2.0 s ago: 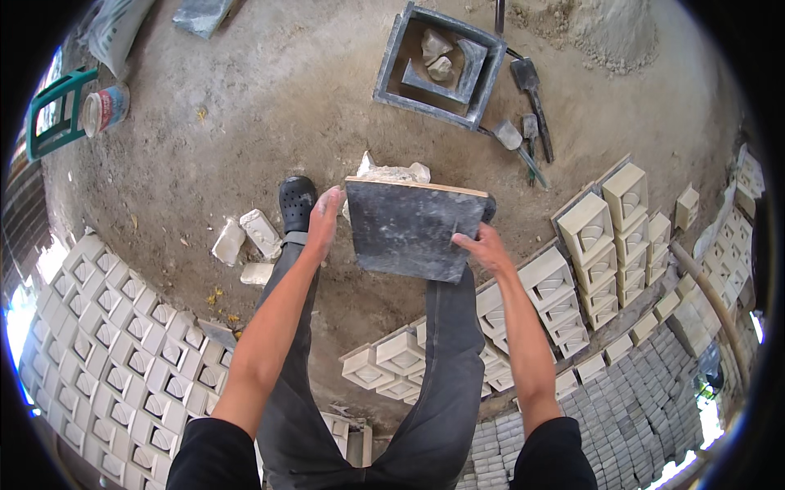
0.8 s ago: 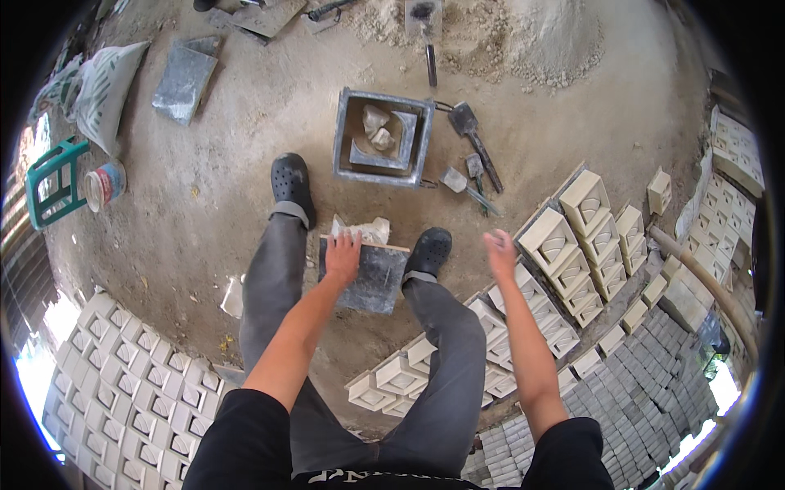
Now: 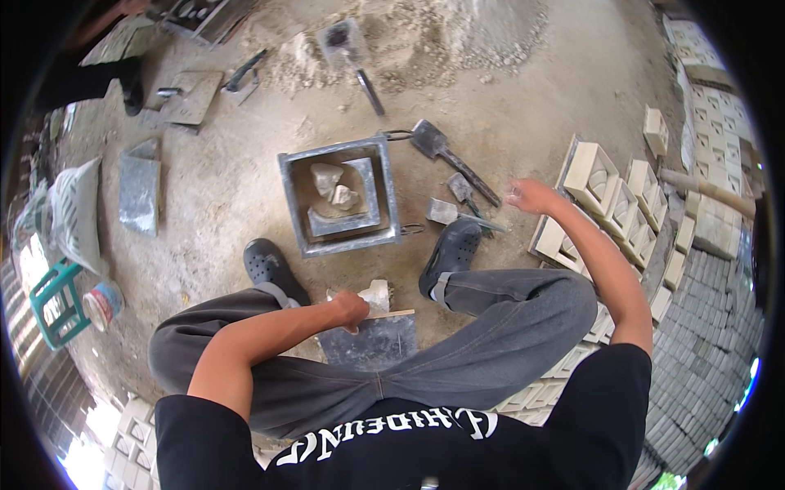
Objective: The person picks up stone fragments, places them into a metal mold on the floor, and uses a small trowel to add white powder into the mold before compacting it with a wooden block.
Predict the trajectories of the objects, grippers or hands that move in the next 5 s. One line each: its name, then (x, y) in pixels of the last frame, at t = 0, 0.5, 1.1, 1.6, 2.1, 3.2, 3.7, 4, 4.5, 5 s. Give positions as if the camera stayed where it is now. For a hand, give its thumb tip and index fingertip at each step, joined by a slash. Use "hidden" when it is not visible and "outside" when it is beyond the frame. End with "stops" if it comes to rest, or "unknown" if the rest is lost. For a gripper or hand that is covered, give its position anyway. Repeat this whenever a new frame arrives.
dark square board: (372, 339) (374, 323) (374, 315) (387, 313) (387, 318) (367, 328) stops
small metal tamper with blue-grey handle: (461, 218) (453, 214) (453, 198) (497, 189) hidden hidden hidden hidden hidden (455, 289)
square-bladed trowel with dark handle: (348, 56) (348, 56) (348, 56) (348, 56) (348, 56) (348, 56) (348, 56) (348, 56) (346, 53) (403, 80)
left hand: (353, 338)/(352, 318) (349, 331)/(345, 312) (350, 327)/(347, 305) (356, 323)/(356, 300) (357, 329)/(357, 304) (281, 178)/(281, 183) (290, 182)/(298, 199) (295, 185)/(305, 201) stops
right hand: (506, 201)/(509, 192) (493, 232)/(496, 219) (495, 193)/(503, 187) (523, 201)/(535, 203) (546, 247)/(555, 251) (510, 254)/(518, 252) (516, 227)/(519, 224) (464, 110)/(472, 110) (370, 85)/(385, 79) (431, 95)/(441, 100)

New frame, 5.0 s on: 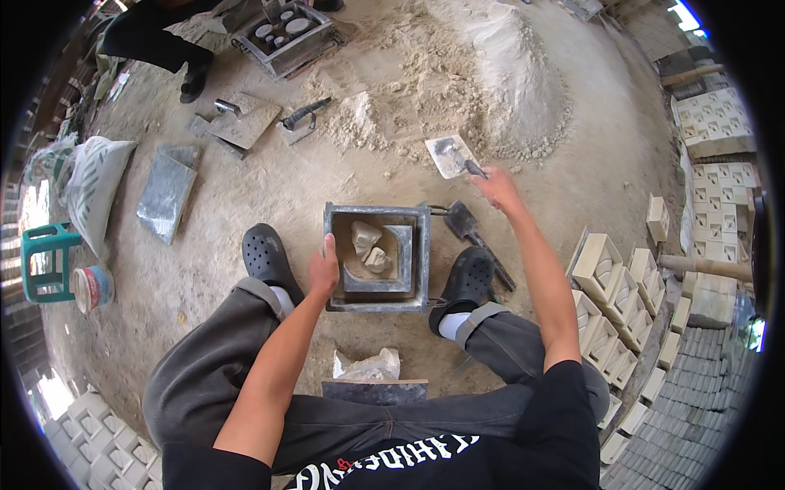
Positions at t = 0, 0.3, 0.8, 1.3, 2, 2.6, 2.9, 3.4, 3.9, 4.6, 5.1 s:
square-bladed trowel with dark handle: (455, 158) (437, 156) (431, 144) (440, 145) (433, 139) (433, 135) (437, 150) (372, 282) (363, 291) (357, 272) (369, 265)
left hand: (331, 236)/(329, 253) (329, 236)/(327, 257) (332, 238)/(334, 254) (333, 236)/(334, 252) (333, 236)/(330, 256) (330, 235)/(332, 257) (328, 231)/(331, 246) (307, 235)/(323, 221) (315, 232)/(332, 216) (319, 235)/(330, 219) (303, 241)/(308, 222)
right hand: (471, 177)/(478, 183) (450, 175)/(457, 180) (442, 156)/(447, 160) (452, 153)/(460, 157) (444, 150)/(453, 152) (454, 155)/(461, 153) (485, 176)/(485, 163) (445, 266)/(440, 246) (419, 268)/(412, 250) (409, 248)/(407, 233) (422, 238)/(422, 221)

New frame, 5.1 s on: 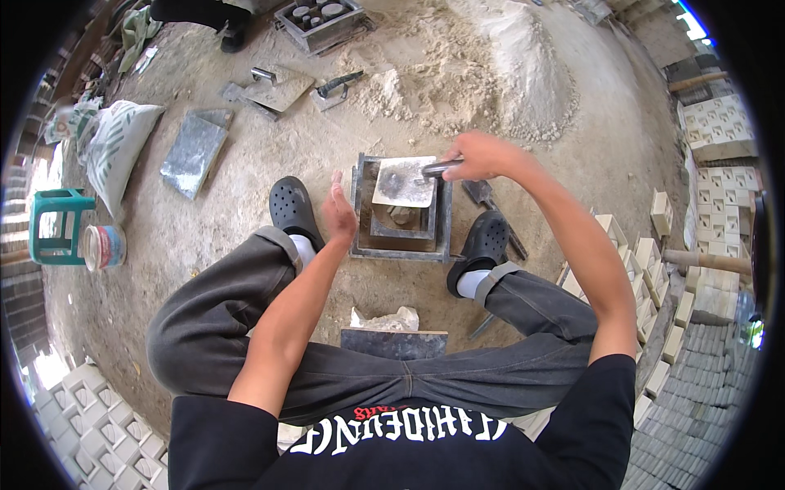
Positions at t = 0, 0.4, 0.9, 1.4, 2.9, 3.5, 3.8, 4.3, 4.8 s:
square-bladed trowel with dark handle: (412, 180) (467, 150) (440, 116) (458, 114) (439, 190) (467, 194) (496, 147) (456, 132) (465, 129)
left hand: (336, 187)/(340, 174) (360, 183)/(361, 171) (375, 190)/(364, 167) (367, 185)/(362, 166) (405, 171)/(411, 173) (373, 173)/(365, 151) (383, 207)/(373, 176) (392, 208)/(387, 176) (384, 201)/(380, 172)
right hand: (451, 179)/(449, 169) (514, 163)/(512, 160) (450, 127)/(455, 135) (480, 140)/(484, 138) (476, 187)/(481, 198) (514, 197)/(514, 205) (526, 165)/(523, 170) (466, 141)/(472, 150) (490, 153)/(492, 150)

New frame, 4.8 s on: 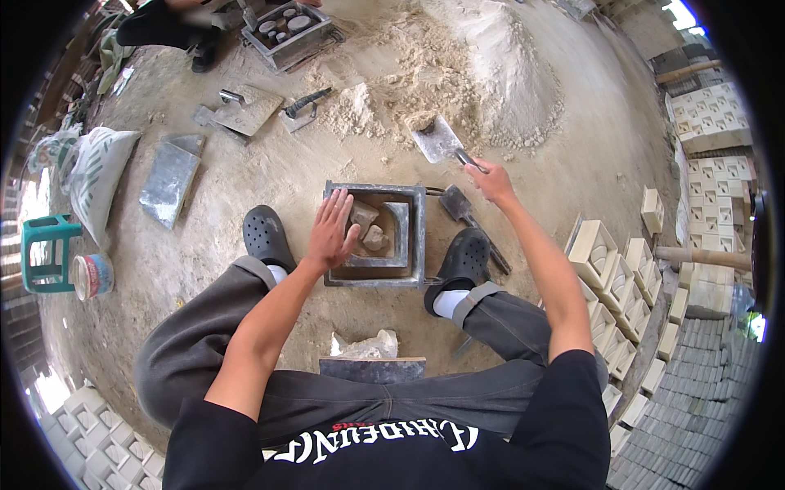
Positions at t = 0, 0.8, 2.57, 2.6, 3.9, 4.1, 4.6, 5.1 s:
square-bladed trowel with dark handle: (442, 143) (455, 237) (466, 146) (468, 148) (453, 268) (456, 264) (473, 165) (433, 133)
left hand: (357, 228)/(351, 197) (411, 222)/(406, 202) (351, 219)/(342, 192) (351, 219)/(342, 192) (413, 256)/(403, 230) (418, 278)/(409, 246) (422, 276)/(423, 237) (401, 255)/(397, 222)
right hand: (469, 169)/(472, 164) (496, 252)/(491, 236) (496, 169)/(499, 165) (501, 175)/(504, 171) (485, 277)/(492, 268) (484, 279)/(492, 271) (496, 183)/(500, 184) (443, 139)/(450, 151)

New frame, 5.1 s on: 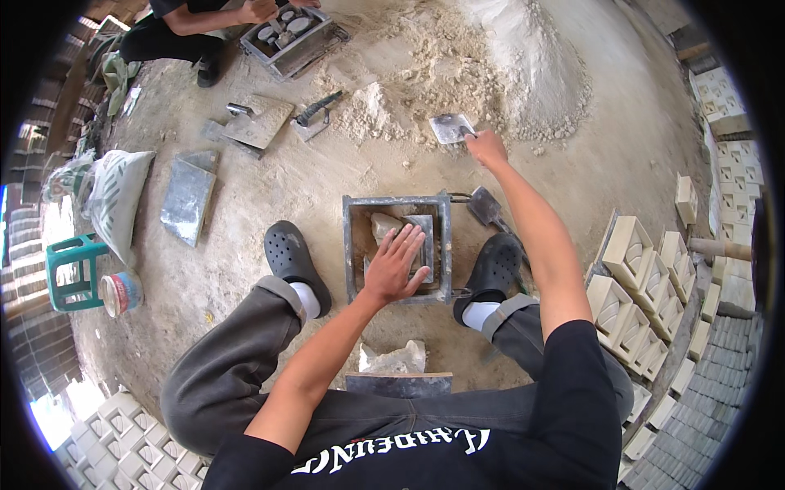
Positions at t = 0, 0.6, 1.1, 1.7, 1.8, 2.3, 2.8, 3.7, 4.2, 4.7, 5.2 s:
square-bladed trowel with dark handle: (455, 130) (478, 157) (410, 257) (412, 265) (419, 266) (418, 278) (446, 268) (498, 183) (461, 117) (473, 127) (476, 228)
left hand: (426, 268)/(420, 233) (351, 207)/(367, 198) (322, 246)/(334, 250) (342, 252)/(359, 252) (349, 251)/(358, 251) (356, 269)/(352, 235) (367, 300)/(382, 271) (420, 300)/(428, 262) (412, 304)/(423, 272) (410, 302)/(417, 265) (368, 242)/(349, 227)
right hand: (467, 136)/(475, 147) (521, 185)/(521, 177) (475, 265)/(467, 246) (477, 274)/(464, 257) (482, 276)/(469, 258) (484, 293)/(465, 281) (508, 296)/(498, 279) (534, 220)/(536, 204) (473, 129)/(476, 141) (499, 153)/(504, 148) (531, 258)/(529, 240)

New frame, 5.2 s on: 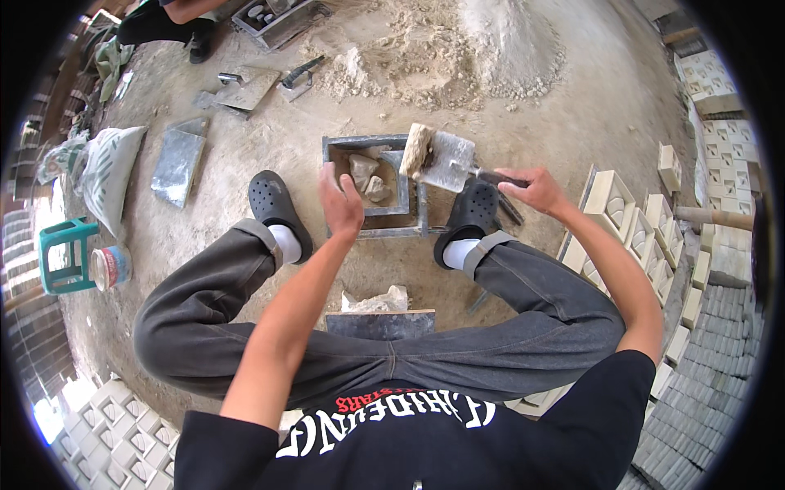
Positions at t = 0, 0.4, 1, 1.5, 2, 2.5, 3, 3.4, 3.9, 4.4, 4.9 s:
square-bladed trowel with dark handle: (448, 162) (434, 193) (431, 198) (430, 204) (437, 187) (443, 174) (446, 171) (469, 109) (439, 88) (442, 98) (442, 174)
left hand: (345, 179)/(328, 168) (351, 226)/(381, 242) (351, 211)/(398, 229) (352, 210)/(397, 228) (394, 218)/(376, 185) (415, 261)/(416, 221) (415, 260)/(413, 218) (377, 221)/(339, 176) (377, 235)/(335, 181) (377, 230)/(334, 178) (379, 211)/(338, 165)
right hand: (503, 187)/(500, 172) (495, 209)/(487, 195) (495, 213)/(480, 198) (492, 223)/(477, 208) (499, 212)/(487, 195) (509, 205)/(498, 186) (509, 202)/(498, 182) (494, 130)/(496, 126) (448, 95)/(454, 108) (468, 110)/(473, 115) (499, 187)/(496, 175)

